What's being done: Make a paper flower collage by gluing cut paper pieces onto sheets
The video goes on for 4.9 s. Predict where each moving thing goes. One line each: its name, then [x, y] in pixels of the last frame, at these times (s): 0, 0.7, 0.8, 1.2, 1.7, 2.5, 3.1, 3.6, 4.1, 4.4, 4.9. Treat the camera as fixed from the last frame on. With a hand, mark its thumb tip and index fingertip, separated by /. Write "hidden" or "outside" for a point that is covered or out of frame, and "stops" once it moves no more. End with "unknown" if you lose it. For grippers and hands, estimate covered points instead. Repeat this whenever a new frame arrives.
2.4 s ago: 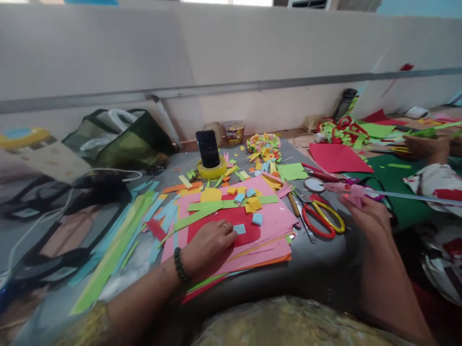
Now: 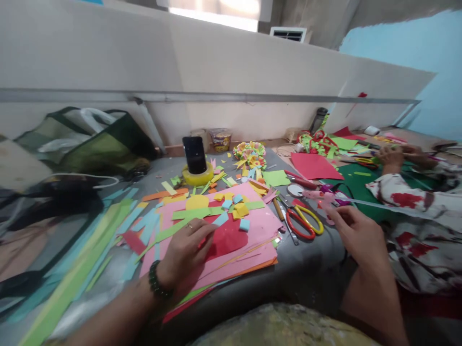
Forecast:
light blue paper strip: [221, 220] [222, 237] [218, 243] [210, 232] [220, 231] [221, 235] [221, 241] [249, 185] [215, 228] [312, 154] [245, 190]
left hand: [210, 231]/[219, 232] [220, 232]/[220, 229] [223, 232]/[219, 240] [215, 221]/[209, 235] [223, 232]/[223, 238] [224, 235]/[224, 239] [223, 239]/[219, 247] [206, 225]/[207, 215] [217, 260]/[220, 256] [6, 177]/[14, 198] [135, 209]/[137, 213]
right hand: [319, 206]/[323, 216] [221, 228]/[233, 245] [219, 231]/[233, 248] [227, 238]/[220, 243] [219, 234]/[228, 240] [219, 236]/[231, 240] [227, 240]/[227, 238] [249, 199]/[249, 193] [231, 225]/[225, 229] [310, 162]/[322, 162] [241, 196]/[240, 197]

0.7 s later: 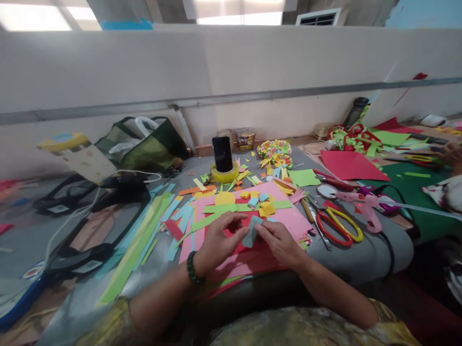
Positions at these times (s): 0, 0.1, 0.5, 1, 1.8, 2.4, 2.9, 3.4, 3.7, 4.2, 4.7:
light blue paper strip: [252, 232] [248, 236] [239, 225] [250, 224] [251, 228] [250, 234] [277, 183] [246, 221] [351, 150] [270, 189] [256, 194]
left hand: [250, 227]/[249, 224] [253, 227]/[248, 234] [246, 215]/[239, 228] [253, 227]/[252, 233] [254, 230]/[253, 234] [252, 233]/[248, 241] [236, 219]/[236, 210] [250, 252]/[251, 250] [100, 170]/[105, 185] [176, 200]/[178, 204] [187, 203]/[188, 208]
right hand: [252, 223]/[262, 241] [250, 225]/[262, 244] [257, 234]/[250, 237] [249, 228]/[256, 235] [250, 231]/[259, 236] [256, 235]/[256, 233] [278, 197]/[278, 191] [262, 221]/[257, 224] [352, 159]/[367, 159] [268, 194]/[267, 195] [280, 191]/[273, 189]

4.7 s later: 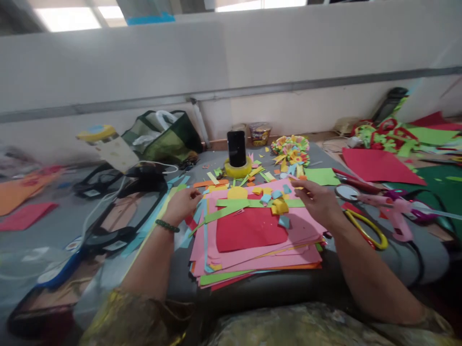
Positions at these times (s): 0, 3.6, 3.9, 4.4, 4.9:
pink hot glue gun: [393, 210] [410, 205] [311, 230] [282, 227] [286, 232]
left hand: [202, 195]/[202, 200] [251, 231]/[251, 233] [248, 230]/[253, 235] stops
right hand: [296, 189]/[289, 187] [385, 208]/[389, 216] [302, 242]/[289, 232] [281, 242]/[270, 234] unknown

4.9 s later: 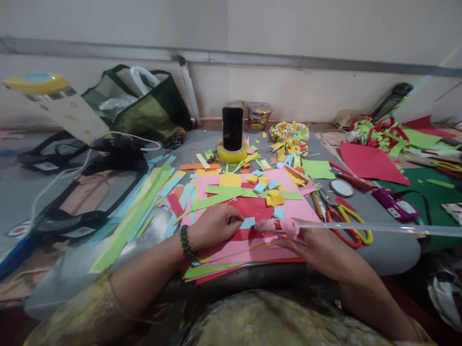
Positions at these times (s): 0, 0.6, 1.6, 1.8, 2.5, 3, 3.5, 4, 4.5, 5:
pink hot glue gun: [281, 227] [285, 233] [385, 203] stops
light blue paper strip: [247, 223] [247, 223] [242, 198] [256, 202] [263, 205] [266, 210] [267, 211] [269, 218] [270, 221] [254, 205]
left hand: [238, 222]/[246, 228] [237, 222]/[244, 227] [246, 203]/[232, 197] [262, 206]/[246, 202] [265, 204]/[260, 202] [269, 211]/[265, 214] [268, 215]/[268, 219] [269, 220]/[268, 226] [271, 221]/[268, 228] [251, 208]/[247, 208]

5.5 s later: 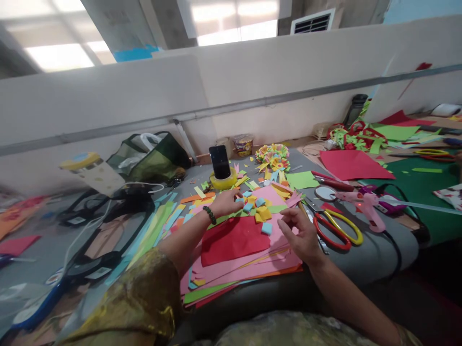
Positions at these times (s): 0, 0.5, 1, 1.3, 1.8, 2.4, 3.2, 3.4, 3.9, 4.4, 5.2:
pink hot glue gun: [366, 203] [366, 203] [366, 203] [366, 203] [366, 203] [366, 203] [366, 203] [366, 203] [366, 203] [331, 213] [265, 225]
light blue paper strip: hidden hidden hidden hidden [174, 211] [170, 209] [217, 227] [253, 248] [248, 237] [244, 234] [243, 237]
left hand: [241, 203]/[241, 201] [191, 201]/[191, 203] [190, 220]/[179, 224] [181, 212]/[171, 218] [179, 216]/[163, 220] [176, 214]/[165, 215] [227, 229]/[222, 221] [258, 258]/[261, 241] [243, 239]/[246, 244] [238, 237]/[242, 242] [238, 239]/[243, 237]
right hand: [277, 220]/[280, 215] [279, 222]/[278, 226] [278, 222]/[276, 226] [276, 223]/[275, 227] [272, 224]/[273, 229] [272, 223]/[272, 228] [268, 228]/[268, 227] [261, 243]/[254, 234] [369, 208]/[385, 217] [309, 220]/[305, 215] [264, 239]/[276, 249]

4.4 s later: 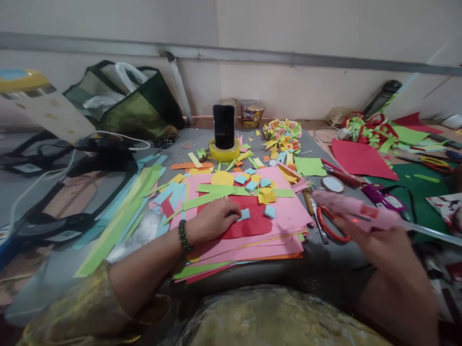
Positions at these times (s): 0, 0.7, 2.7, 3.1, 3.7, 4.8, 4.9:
pink hot glue gun: [361, 212] [272, 211] [368, 199] [372, 200] [379, 204] stops
light blue paper strip: [244, 214] [241, 217] [235, 196] [236, 197] [250, 213] [254, 217] [254, 217]
left hand: [237, 216]/[240, 222] [236, 218]/[241, 217] [245, 202]/[231, 192] [245, 201]/[230, 196] [255, 212]/[243, 216] [252, 224]/[251, 231] [251, 224]/[251, 231]
right hand: [328, 214]/[319, 206] [267, 224]/[278, 235] [356, 204]/[361, 212] unknown

